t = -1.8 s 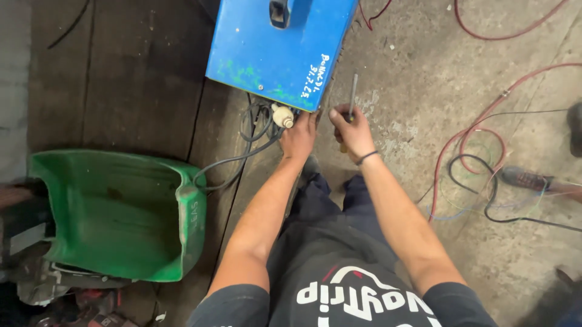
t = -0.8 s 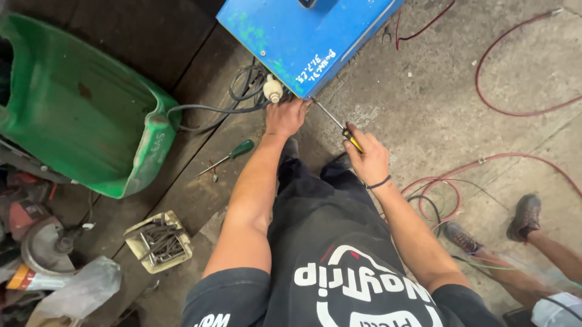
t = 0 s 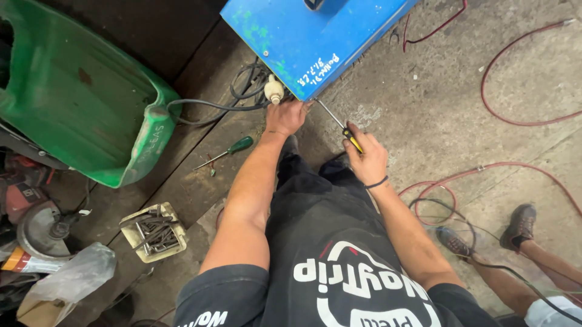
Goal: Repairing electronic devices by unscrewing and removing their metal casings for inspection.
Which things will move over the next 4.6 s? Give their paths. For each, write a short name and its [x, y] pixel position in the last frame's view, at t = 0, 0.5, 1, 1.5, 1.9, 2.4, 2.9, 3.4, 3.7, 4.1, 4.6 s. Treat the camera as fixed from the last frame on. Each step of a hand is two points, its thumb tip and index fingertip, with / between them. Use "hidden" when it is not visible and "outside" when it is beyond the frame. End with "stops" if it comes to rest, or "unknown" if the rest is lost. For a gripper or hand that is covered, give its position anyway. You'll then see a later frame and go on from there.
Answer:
left hand: [309, 104]/[300, 105] [310, 104]/[301, 105] [309, 104]/[301, 104] [310, 104]/[301, 105] [310, 105]/[301, 107] [309, 104]/[301, 106] [310, 102]/[303, 104] [327, 107]/[334, 106] [324, 106]/[331, 105] [325, 103]/[328, 104] [317, 103]/[321, 109]
right hand: [344, 140]/[348, 125] [344, 141]/[348, 126] [345, 140]/[349, 126] [350, 134]/[348, 127] [345, 134]/[356, 128] [343, 132]/[352, 124] [349, 120]/[346, 122] [346, 125]/[346, 125] [347, 147]/[351, 135] [351, 147]/[362, 129] [347, 150]/[356, 133]

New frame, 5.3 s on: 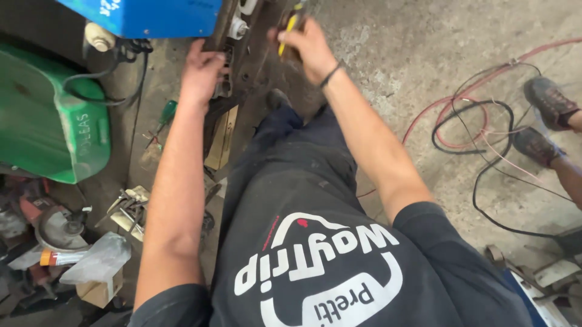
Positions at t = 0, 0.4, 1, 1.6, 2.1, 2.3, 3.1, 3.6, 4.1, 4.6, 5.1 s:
yellow and black screwdriver: [293, 20] hidden hidden [289, 98] [362, 138] [316, 122] [251, 116] [214, 136] [287, 108] [302, 92] [297, 80]
small silver screw: hidden hidden hidden hidden hidden [52, 84] [110, 100] [162, 114] [233, 101] [248, 86] [240, 74]
left hand: [220, 57]/[204, 40] [228, 39]/[206, 31] [241, 59]/[208, 36] [274, 74]/[298, 61] [21, 92]/[19, 83] [54, 91]/[50, 85] [18, 102]/[22, 93] [156, 118]/[157, 111] [227, 99]/[227, 90] [240, 81]/[242, 75] [233, 73]/[236, 69]
right hand: [280, 33]/[283, 22] outside outside [277, 85]/[278, 83] [351, 141]/[367, 135] [305, 128]/[322, 122] [243, 128]/[256, 113] [212, 144]/[210, 126] [286, 119]/[279, 100] [302, 97]/[296, 80] [299, 86]/[293, 68]

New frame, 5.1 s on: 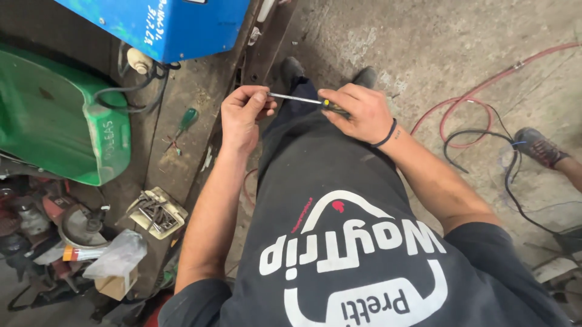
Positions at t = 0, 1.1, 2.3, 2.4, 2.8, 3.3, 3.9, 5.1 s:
yellow and black screwdriver: [325, 104] [275, 96] [281, 57] [280, 58] [273, 56] [272, 54] [271, 56] [265, 45]
small silver screw: [269, 94] [266, 83] [259, 34] [258, 35] [245, 32] [244, 31] [244, 29] hidden
left hand: [263, 93]/[265, 89] [259, 80]/[263, 76] [261, 71]/[243, 47] [260, 71]/[244, 48] [248, 77]/[238, 54] [246, 80]/[239, 54] [255, 74]/[248, 58] [254, 33]/[260, 40]
right hand: [327, 109]/[321, 93] [289, 114]/[274, 87] [275, 50]/[256, 25] [274, 53]/[254, 26] [268, 51]/[243, 25] [267, 54]/[245, 26] [268, 54]/[247, 25] [264, 49]/[255, 29]

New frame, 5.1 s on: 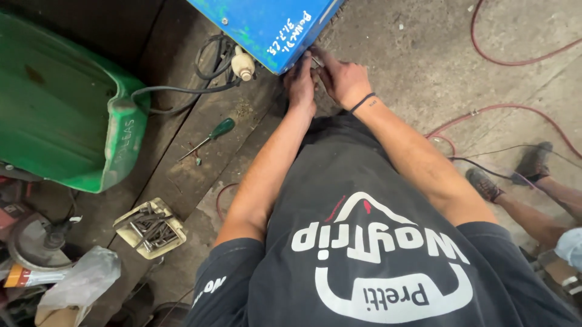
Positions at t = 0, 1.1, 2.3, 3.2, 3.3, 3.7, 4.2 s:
yellow and black screwdriver: [322, 67] [343, 85] [337, 89] stops
left hand: [308, 54]/[311, 61] [312, 57]/[319, 54] [323, 70]/[331, 82] [324, 66]/[331, 69] [324, 66]/[331, 69] [321, 67]/[329, 67] [318, 63]/[323, 67]
right hand: [320, 70]/[316, 51] [339, 92]/[341, 78] [343, 109]/[350, 95] [345, 116]/[350, 93] [345, 113]/[349, 96] [343, 111]/[354, 93] [347, 108]/[352, 92]

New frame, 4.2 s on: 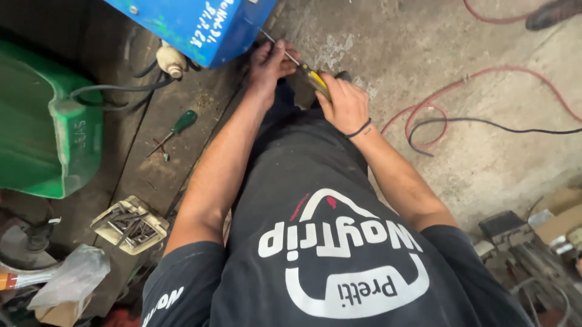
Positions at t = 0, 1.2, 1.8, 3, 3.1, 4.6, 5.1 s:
yellow and black screwdriver: [305, 69] [302, 71] [313, 83] [341, 99] [339, 99] [188, 123] [203, 129]
small silver screw: hidden hidden hidden outside outside [94, 118] [134, 118]
left hand: [281, 41]/[290, 44] [276, 37]/[285, 43] [276, 65]/[279, 59] outside outside [89, 120]/[93, 114] [126, 118]/[133, 113]
right hand: [317, 91]/[321, 73] [318, 78]/[299, 85] [317, 75]/[311, 85] [336, 107]/[343, 102] [332, 109]/[337, 103] [189, 133]/[174, 109] [203, 138]/[191, 115]

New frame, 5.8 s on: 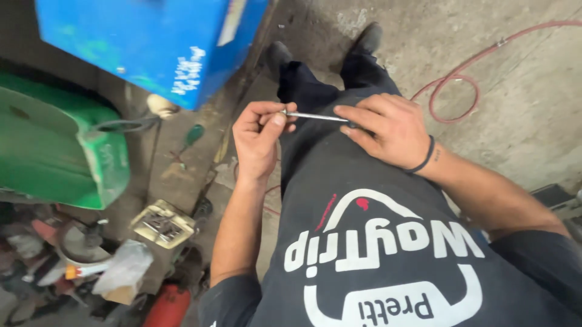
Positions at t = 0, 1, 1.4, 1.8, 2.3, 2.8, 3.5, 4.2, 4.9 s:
yellow and black screwdriver: [348, 122] [359, 84] [316, 70] [291, 50] [325, 40] [333, 34] outside hidden hidden
small silver screw: [285, 112] [306, 74] [299, 54] [284, 31] [318, 21] [323, 14] outside outside outside
left hand: [281, 115]/[281, 106] [309, 77]/[305, 71] [294, 83]/[293, 77] [244, 92]/[258, 73] [220, 77]/[243, 49] outside outside outside outside
right hand: [343, 127]/[337, 111] [356, 94]/[352, 58] [317, 80]/[304, 53] [290, 59]/[288, 34] [323, 44]/[322, 20] [332, 40]/[330, 14] outside outside outside

